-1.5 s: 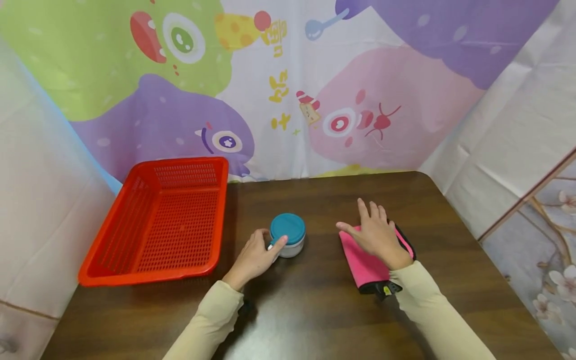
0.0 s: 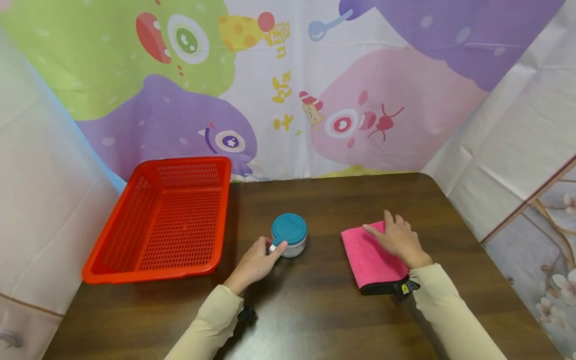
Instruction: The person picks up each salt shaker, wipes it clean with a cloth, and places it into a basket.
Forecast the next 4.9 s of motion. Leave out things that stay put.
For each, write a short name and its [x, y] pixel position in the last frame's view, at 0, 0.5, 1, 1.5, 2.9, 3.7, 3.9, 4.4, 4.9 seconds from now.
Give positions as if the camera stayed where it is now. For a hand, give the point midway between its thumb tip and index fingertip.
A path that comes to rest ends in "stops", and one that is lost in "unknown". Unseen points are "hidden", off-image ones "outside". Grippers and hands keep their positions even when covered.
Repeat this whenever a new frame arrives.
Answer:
left hand: [277, 241] [276, 244] [275, 246] [277, 249] [280, 249] [278, 247] [277, 246] [271, 243] [264, 240]
right hand: [368, 216] [376, 225] [383, 231] [385, 235] [386, 236] [384, 227] [383, 227] [379, 229] [373, 222]

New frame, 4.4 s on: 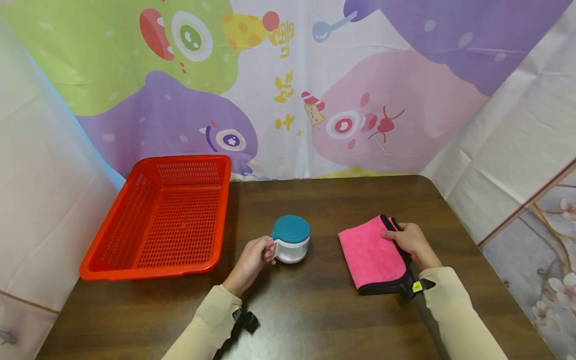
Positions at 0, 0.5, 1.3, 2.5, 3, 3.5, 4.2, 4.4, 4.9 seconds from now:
white salt shaker cup with teal lid: [292, 238] [286, 233] [284, 228] [287, 225] [286, 224] [290, 224] [296, 229] stops
pink cloth with black trim: [374, 255] [371, 252] [371, 246] [361, 241] [351, 241] [344, 245] [340, 247] [337, 249] [333, 252]
left hand: [270, 243] [263, 239] [260, 235] [261, 231] [260, 232] [263, 232] [268, 236] stops
right hand: [378, 230] [372, 223] [369, 217] [360, 215] [350, 217] [340, 220] [329, 224] [324, 226] [319, 225]

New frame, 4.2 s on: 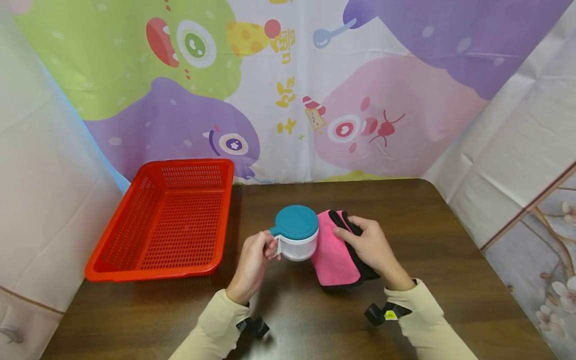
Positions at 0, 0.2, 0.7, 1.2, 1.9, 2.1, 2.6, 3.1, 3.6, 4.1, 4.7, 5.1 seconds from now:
white salt shaker cup with teal lid: [297, 232] [298, 232] [296, 233] [294, 231] [296, 235] [298, 237] [299, 241] [300, 244] [301, 252] [311, 267] [311, 264] [305, 255]
pink cloth with black trim: [341, 250] [338, 252] [334, 255] [328, 257] [335, 257] [336, 257] [339, 256] [336, 256] [334, 255] [337, 258] [337, 255] [334, 251]
left hand: [269, 238] [270, 239] [270, 240] [270, 238] [270, 241] [271, 242] [269, 244] [269, 244] [267, 248] [274, 255] [274, 253] [271, 247]
right hand: [330, 227] [325, 229] [320, 228] [316, 233] [319, 229] [321, 227] [322, 227] [323, 227] [318, 225] [314, 232] [314, 230] [317, 225]

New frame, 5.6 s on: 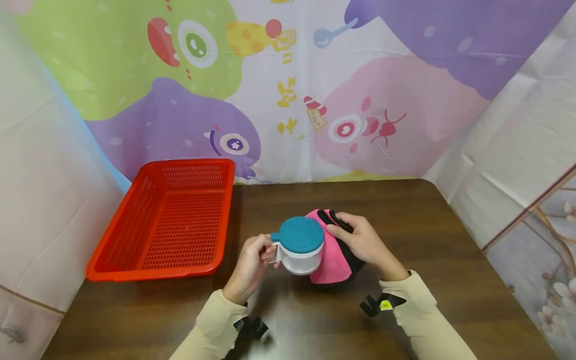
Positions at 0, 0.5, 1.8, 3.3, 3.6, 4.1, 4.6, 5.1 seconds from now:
white salt shaker cup with teal lid: [301, 244] [297, 237] [294, 223] [296, 216] [297, 214] [298, 213] [298, 217] [295, 217]
pink cloth with black trim: [335, 249] [334, 251] [320, 257] [306, 263] [304, 263] [302, 260] [302, 265] [300, 269]
left hand: [268, 243] [267, 240] [278, 232] stops
right hand: [322, 224] [321, 225] [304, 233] [289, 246] [289, 241] [291, 235] [288, 243] [287, 249]

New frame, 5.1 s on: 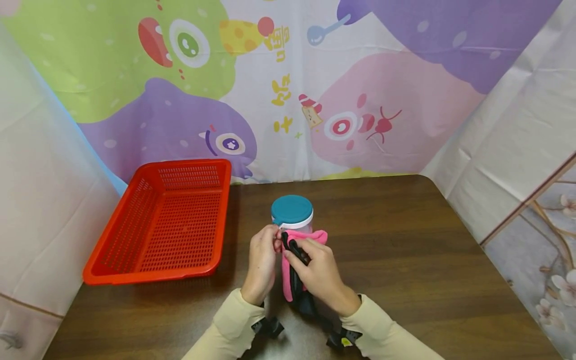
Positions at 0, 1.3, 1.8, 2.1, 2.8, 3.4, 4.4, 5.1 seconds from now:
white salt shaker cup with teal lid: [292, 216] [287, 209] [287, 206] [287, 205] [286, 213] [285, 219] [287, 224] [288, 227]
pink cloth with black trim: [298, 268] [294, 264] [292, 259] [294, 256] [298, 255] [304, 255] [315, 255] [321, 254]
left hand: [276, 231] [269, 224] [272, 226] [273, 227] [274, 230] [272, 233] [267, 235] [264, 236]
right hand: [284, 248] [283, 245] [284, 232] [286, 227] [295, 227] [300, 226] [310, 223] [313, 223]

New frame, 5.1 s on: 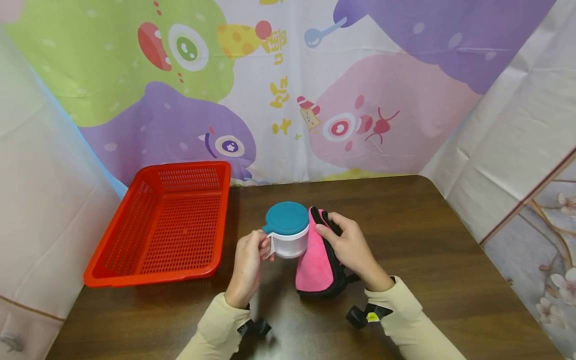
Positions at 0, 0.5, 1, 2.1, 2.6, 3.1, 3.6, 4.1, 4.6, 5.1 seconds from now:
white salt shaker cup with teal lid: [287, 228] [288, 231] [291, 233] [294, 237] [296, 241] [300, 247] [301, 248] [300, 247] [297, 249] [301, 258]
pink cloth with black trim: [320, 255] [322, 256] [324, 255] [329, 254] stops
left hand: [264, 238] [261, 239] [262, 241] [262, 241] [263, 242] [267, 244] [265, 244] [265, 244] [263, 247] [266, 251]
right hand: [312, 224] [313, 224] [314, 225] [318, 224] [318, 223] [318, 223] [321, 225] [323, 229] stops

